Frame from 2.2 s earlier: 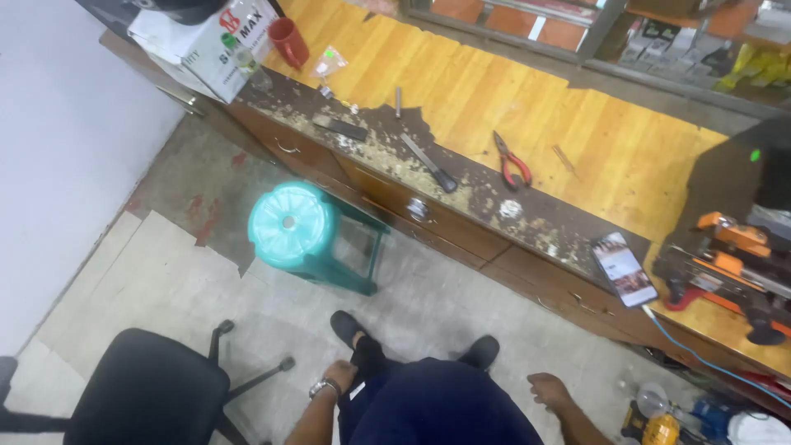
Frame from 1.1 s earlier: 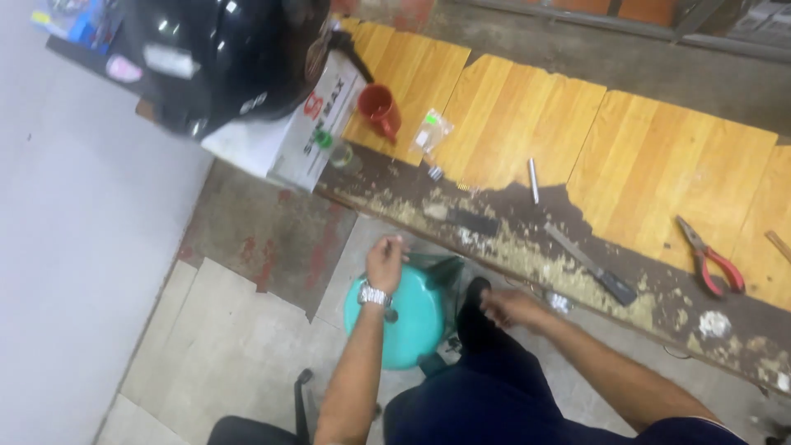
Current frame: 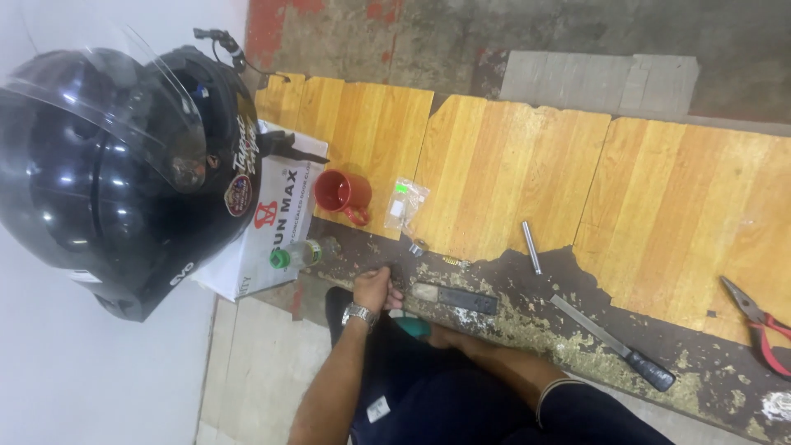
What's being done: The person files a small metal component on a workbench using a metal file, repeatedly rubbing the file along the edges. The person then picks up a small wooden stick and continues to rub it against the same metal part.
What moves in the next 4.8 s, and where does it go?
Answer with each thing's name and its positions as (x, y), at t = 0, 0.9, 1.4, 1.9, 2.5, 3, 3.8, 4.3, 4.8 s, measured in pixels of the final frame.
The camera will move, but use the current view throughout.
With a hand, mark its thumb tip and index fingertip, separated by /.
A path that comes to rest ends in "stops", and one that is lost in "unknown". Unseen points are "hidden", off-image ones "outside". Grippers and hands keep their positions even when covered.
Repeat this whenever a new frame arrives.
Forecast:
small brass lock plug with key: (455, 261) (455, 261) (455, 261) (443, 271) (421, 288) (413, 287) stops
left hand: (389, 276)/(394, 286) (385, 272)/(396, 288) (392, 287)/(396, 283) (388, 290)/(392, 285) (409, 306)/(413, 283) (405, 297)/(412, 286) stops
right hand: (410, 334)/(410, 314) (474, 324)/(480, 343) (449, 283)/(454, 270) (450, 290)/(452, 282) (434, 301)/(433, 295) (422, 299)/(424, 294) (436, 271)/(439, 265) (447, 271)/(449, 266) (460, 274)/(457, 258)

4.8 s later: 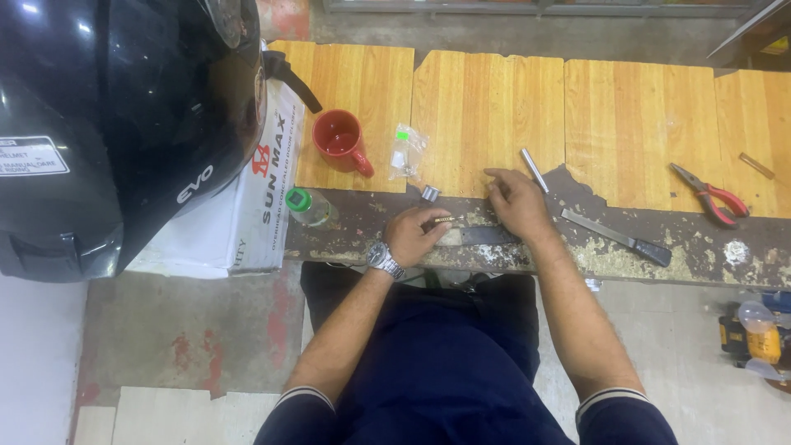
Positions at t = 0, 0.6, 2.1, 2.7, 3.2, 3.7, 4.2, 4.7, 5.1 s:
right hand: (494, 190)/(487, 176) (482, 172)/(477, 163) (482, 178)/(475, 172) (465, 177)/(466, 176) (489, 162)/(490, 158) (472, 163)/(472, 162) (492, 180)/(490, 176) (526, 226)/(523, 222) (525, 226)/(521, 224)

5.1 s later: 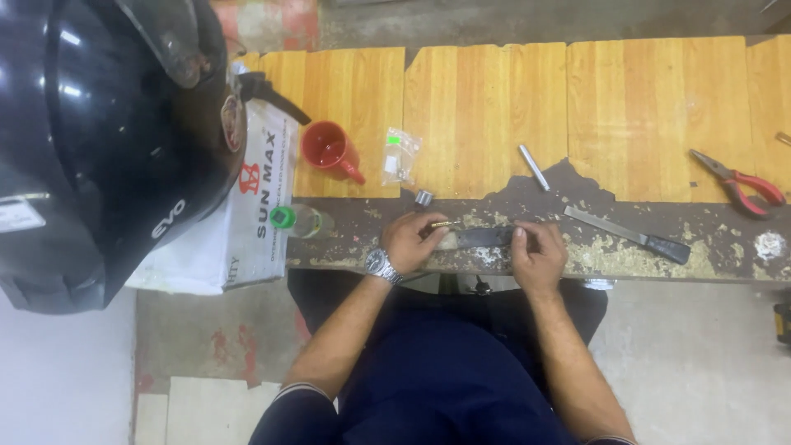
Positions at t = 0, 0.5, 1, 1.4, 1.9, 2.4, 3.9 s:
right hand: (519, 226)/(516, 224) (502, 213)/(505, 208) (454, 239)/(453, 220) (462, 229)/(460, 224) (467, 229)/(464, 225) (450, 230)/(448, 228) (447, 231)/(445, 228)

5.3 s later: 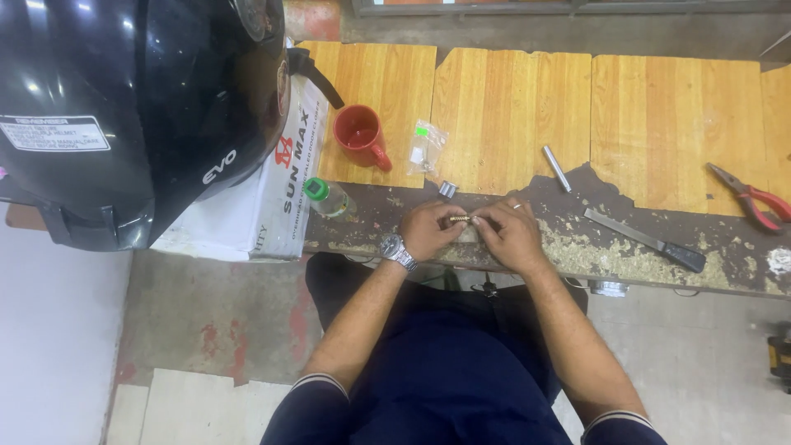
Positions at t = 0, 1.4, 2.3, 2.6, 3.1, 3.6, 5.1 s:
right hand: (475, 222)/(475, 219) (503, 192)/(502, 182) (491, 191)/(494, 191) (498, 199)/(495, 198) (469, 219)/(469, 216) (487, 207)/(483, 207) (522, 205)/(518, 207)

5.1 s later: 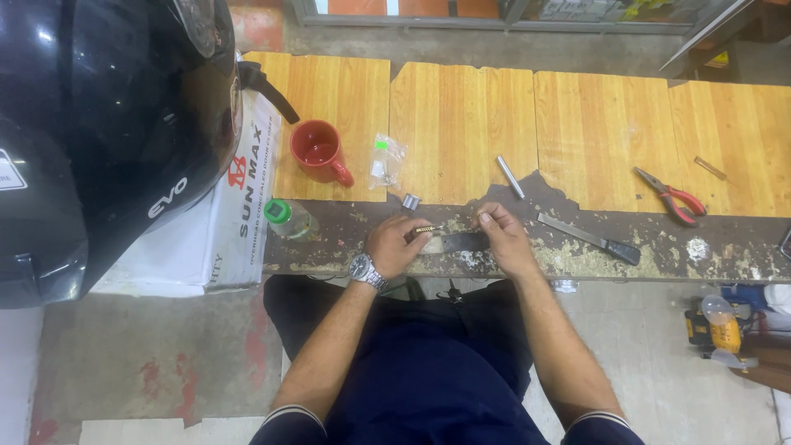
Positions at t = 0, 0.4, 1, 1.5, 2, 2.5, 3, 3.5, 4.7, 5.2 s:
right hand: (482, 215)/(478, 216) (474, 213)/(472, 214) (461, 196)/(466, 197) (474, 192)/(477, 192) (473, 187)/(467, 183) (465, 195)/(460, 195) (472, 196)/(472, 193) (474, 192)/(470, 188) (474, 194)/(468, 189) (477, 189)/(482, 192)

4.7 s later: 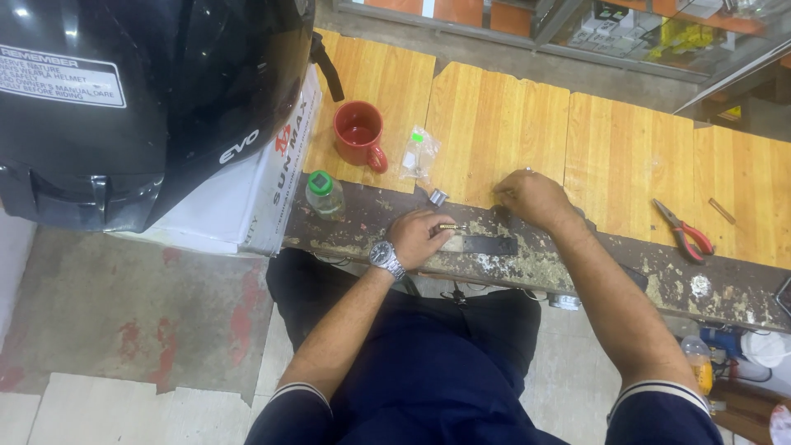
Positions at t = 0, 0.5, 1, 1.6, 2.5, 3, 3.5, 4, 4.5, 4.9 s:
right hand: (501, 199)/(495, 194) (500, 196)/(505, 199) (490, 198)/(489, 198) (452, 232)/(453, 228) (454, 232)/(454, 227) (453, 232)/(454, 228) (453, 234)/(454, 228) (453, 231)/(453, 227) (458, 224)/(456, 224) (474, 219)/(473, 225)

